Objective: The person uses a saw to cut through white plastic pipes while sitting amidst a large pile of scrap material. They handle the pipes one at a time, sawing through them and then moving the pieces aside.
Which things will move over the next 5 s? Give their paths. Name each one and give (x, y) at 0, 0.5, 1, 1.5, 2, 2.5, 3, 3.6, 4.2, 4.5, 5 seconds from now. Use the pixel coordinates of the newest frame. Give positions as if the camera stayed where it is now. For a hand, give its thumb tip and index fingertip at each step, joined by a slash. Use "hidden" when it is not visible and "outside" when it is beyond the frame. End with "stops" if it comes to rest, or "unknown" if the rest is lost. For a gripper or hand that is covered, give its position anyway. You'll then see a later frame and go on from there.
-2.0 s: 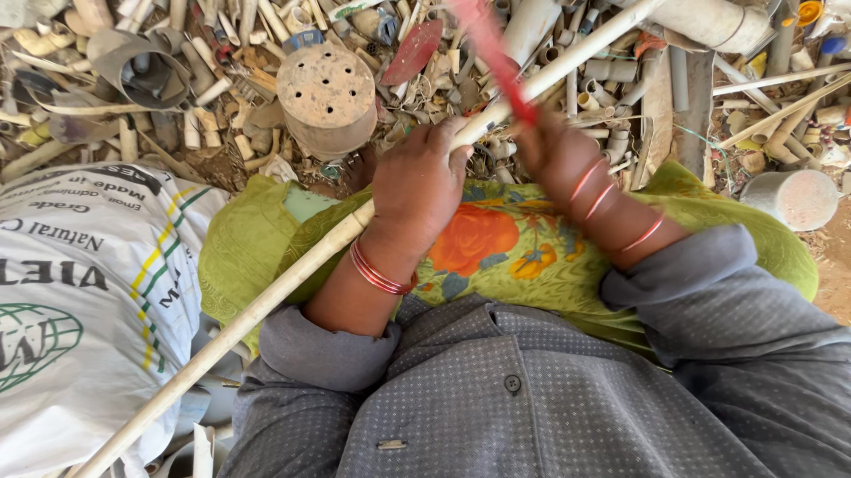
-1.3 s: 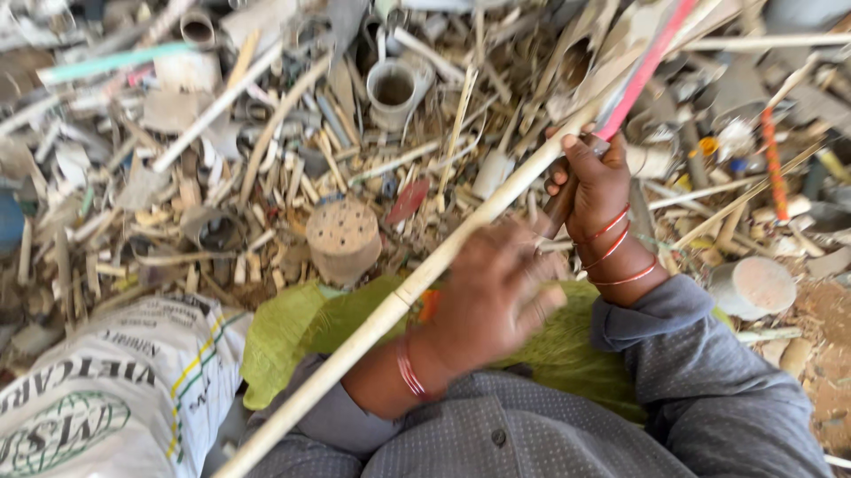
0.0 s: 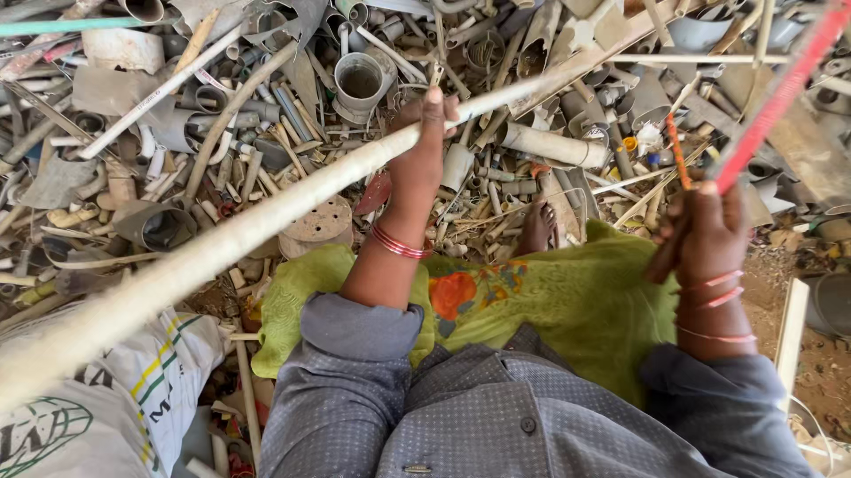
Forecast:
red hacksaw blade with handle: (758, 130) (597, 48) (489, 54) (498, 62) (472, 63) (479, 86) (462, 82) (418, 115) (441, 89) (416, 116) (435, 99)
white plastic pipe with dark mark: (379, 153) (386, 173) (379, 112) (443, 162) (447, 149) (397, 155) (407, 143) (411, 138) (416, 142) stops
left hand: (435, 94)/(457, 111) (422, 134)/(433, 139) (330, 157)/(355, 136) (424, 199)/(433, 184) (355, 275)/(394, 249) (344, 191)/(376, 206) (333, 196)/(365, 214) (346, 203)/(371, 212) (360, 200)/(379, 213) stops
right hand: (707, 182)/(694, 175) (579, 115)/(577, 89) (496, 125)/(500, 93) (478, 137)/(492, 92) (469, 151)/(475, 118) (486, 145)/(477, 159) (471, 141)/(469, 162) (450, 175)/(445, 184) (464, 145)/(460, 166) (449, 175)/(449, 194) (458, 158)/(455, 174)

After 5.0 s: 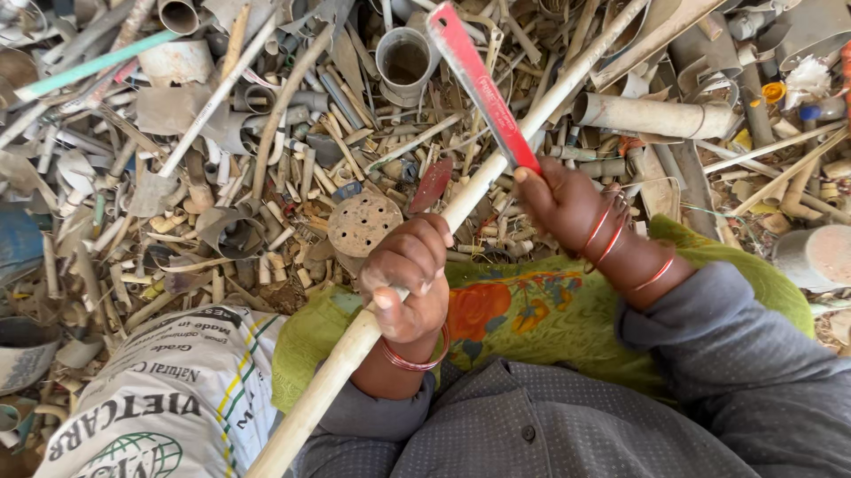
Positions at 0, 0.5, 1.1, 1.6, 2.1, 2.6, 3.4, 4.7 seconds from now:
red hacksaw blade with handle: (492, 104) (447, 153) (501, 108) (511, 95) (586, 92) (559, 70) (459, 153) (541, 121)
white plastic pipe with dark mark: (452, 216) (444, 218) (432, 217) (423, 213) (436, 217) (482, 207) (467, 261) (432, 238)
left hand: (380, 299)/(418, 293) (356, 298)/(406, 294) (333, 279)/(391, 281) (325, 269)/(384, 270) (336, 292)/(394, 287) (282, 449)/(375, 383) outside/(413, 414) (249, 443)/(327, 380)
right hand: (521, 176)/(519, 190) (489, 225)/(494, 235) (518, 163)/(513, 179) (525, 151)/(522, 171) (542, 144)/(568, 104) (531, 158)/(547, 105) (505, 216)/(510, 198) (550, 181)/(538, 186)

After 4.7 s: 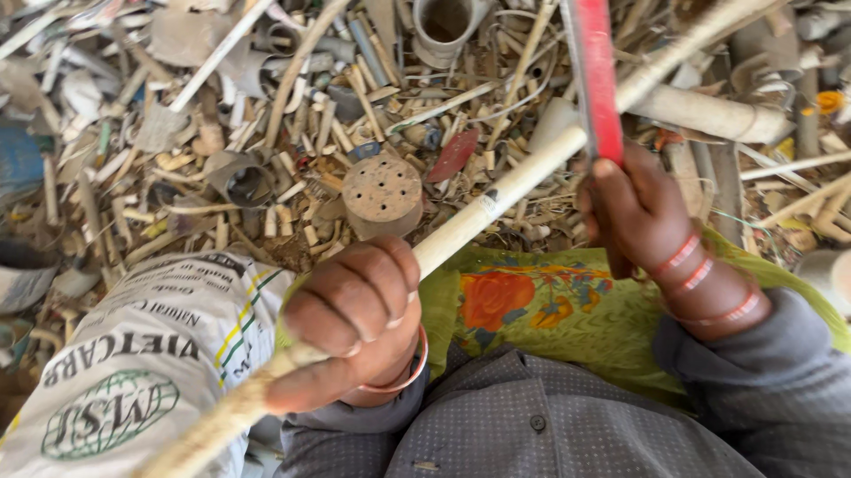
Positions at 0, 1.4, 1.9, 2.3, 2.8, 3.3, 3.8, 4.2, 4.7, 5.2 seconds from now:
red hacksaw blade with handle: (600, 100) (593, 89) (583, 97) (547, 120) (654, 228) (564, 352) stops
white plastic pipe with dark mark: (479, 212) (509, 204) (502, 212) (445, 228) (423, 225) (451, 310) (315, 320) (246, 448) (239, 418) (259, 371)
left hand: (270, 405)/(351, 348) (400, 308)/(446, 277) (421, 303)/(455, 279) (390, 269)/(427, 261) (371, 245)/(420, 238) (476, 305)/(504, 293) (37, 376)/(149, 392) outside outside outside
right hand: (599, 167)/(584, 171) (592, 148)/(581, 161) (584, 170)/(579, 182) (567, 194)/(569, 208) (676, 298)/(693, 285) (583, 304)/(617, 256) (485, 317)/(493, 264) (482, 365)/(502, 379) (456, 335)/(464, 278) (447, 282)/(481, 234)

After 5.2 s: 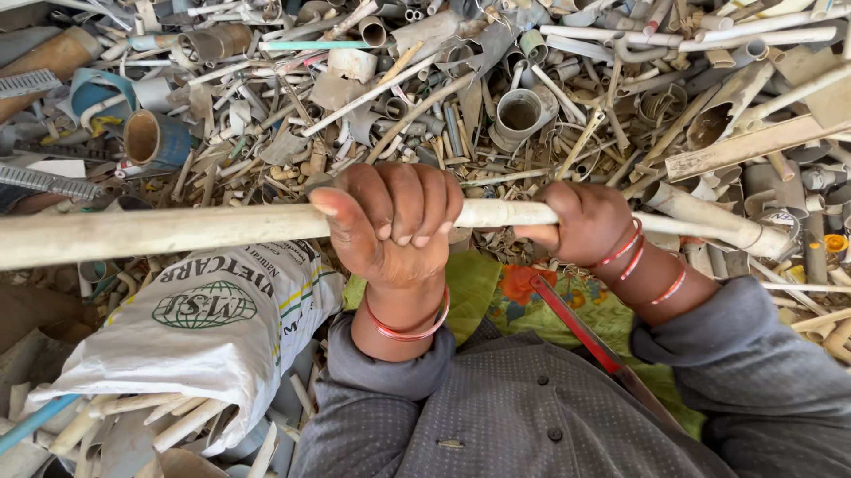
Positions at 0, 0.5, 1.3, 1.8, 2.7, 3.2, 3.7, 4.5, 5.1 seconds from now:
white plastic pipe with dark mark: (399, 216) (379, 316) (489, 100) (394, 255) (676, 202) (596, 200) (580, 211) (630, 208) (533, 214)
white plastic pipe length: hidden hidden hidden hidden (21, 454) outside hidden hidden hidden
left hand: (314, 199)/(381, 236) (281, 398)/(362, 370) (317, 87)/(411, 123) (266, 330)/(385, 300) (101, 340)/(193, 324) outside outside (559, 255)/(563, 248) (542, 212)/(534, 214)
right hand: (514, 235)/(547, 205) (559, 316)/(551, 317) (589, 81)/(631, 60) (537, 317)/(534, 305) (567, 192)/(566, 173) (583, 207)/(584, 190) (576, 230)/(572, 205) (445, 336)/(409, 317) (594, 374)/(595, 349)

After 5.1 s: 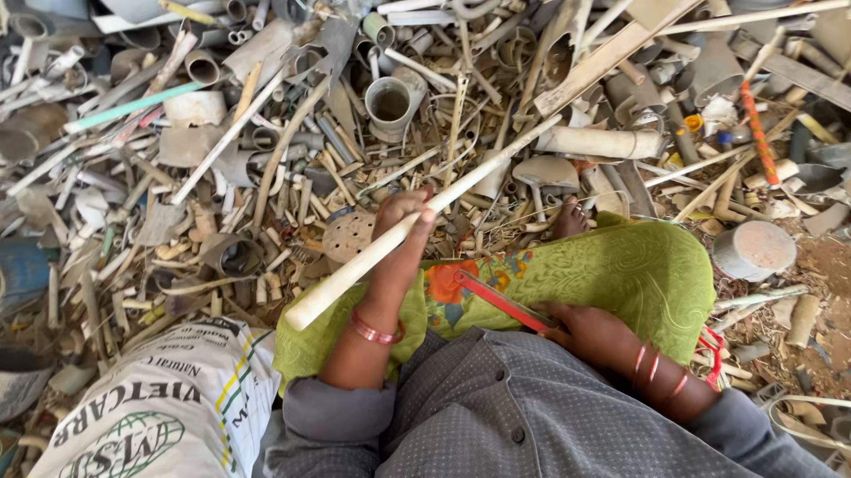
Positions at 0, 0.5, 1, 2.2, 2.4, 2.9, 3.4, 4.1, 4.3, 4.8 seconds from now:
red hacksaw blade with handle: (512, 309) (583, 219) (462, 150) (427, 190) (418, 198) (448, 168) (424, 178) (427, 173) (386, 228) (424, 179)
white plastic pipe with dark mark: (425, 215) (353, 176) (338, 190) (374, 221) (375, 211) (395, 176) (398, 173) (414, 176) (412, 177) (406, 170)
left hand: (432, 211)/(427, 214) (300, 172)/(337, 182) (280, 203)/(303, 199) (170, 312)/(215, 313) (224, 286)/(251, 296) (316, 215)/(348, 233) (316, 224)/(351, 238) (327, 237)/(345, 252) (326, 233)/(344, 251) (331, 223)/(347, 247)
right hand: (542, 336)/(538, 309) (599, 256)/(586, 238) (479, 193)/(474, 188) (452, 212)/(455, 194) (446, 220)/(445, 201) (475, 199)/(472, 214) (443, 216)/(447, 232) (444, 222)/(440, 223) (429, 255)/(427, 252) (441, 222)/(442, 231)

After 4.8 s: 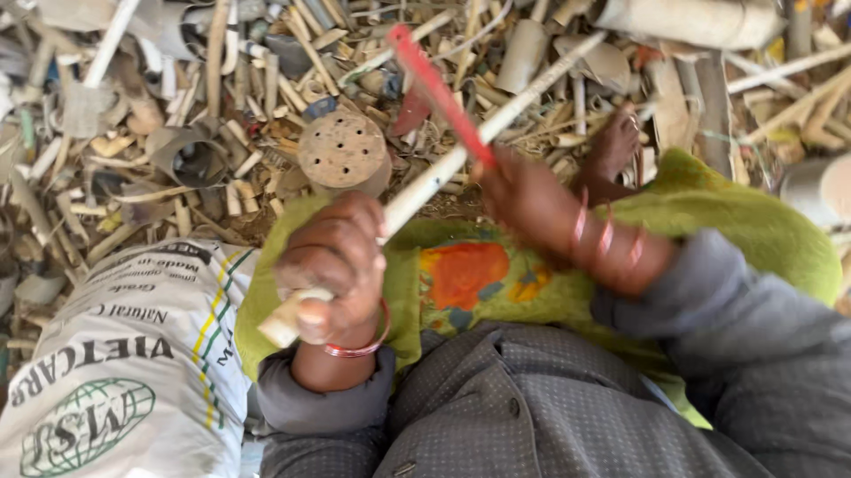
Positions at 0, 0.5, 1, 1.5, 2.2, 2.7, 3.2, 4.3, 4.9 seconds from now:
red hacksaw blade with handle: (449, 109) (436, 147) (491, 93) (445, 144) (510, 138) (463, 140) (397, 206) (468, 177) (463, 164)
white plastic pipe with dark mark: (439, 175) (419, 183) (424, 176) (421, 171) (380, 154) (397, 177) (416, 192) stops
left hand: (313, 314)/(344, 296) (307, 292)/(344, 282) (316, 290)/(355, 277) (296, 309)/(343, 264) (184, 230)/(281, 215) (230, 282)/(316, 253) (293, 361)/(344, 296) (314, 370)/(355, 308) (346, 356)/(355, 308)
right hand: (471, 182)/(470, 189) (473, 214)/(474, 205) (505, 154)/(498, 161) (487, 217)/(481, 218) (514, 187)/(508, 191) (491, 205)/(488, 176) (474, 269)/(461, 226) (473, 213)/(472, 180) (482, 216)/(478, 191)

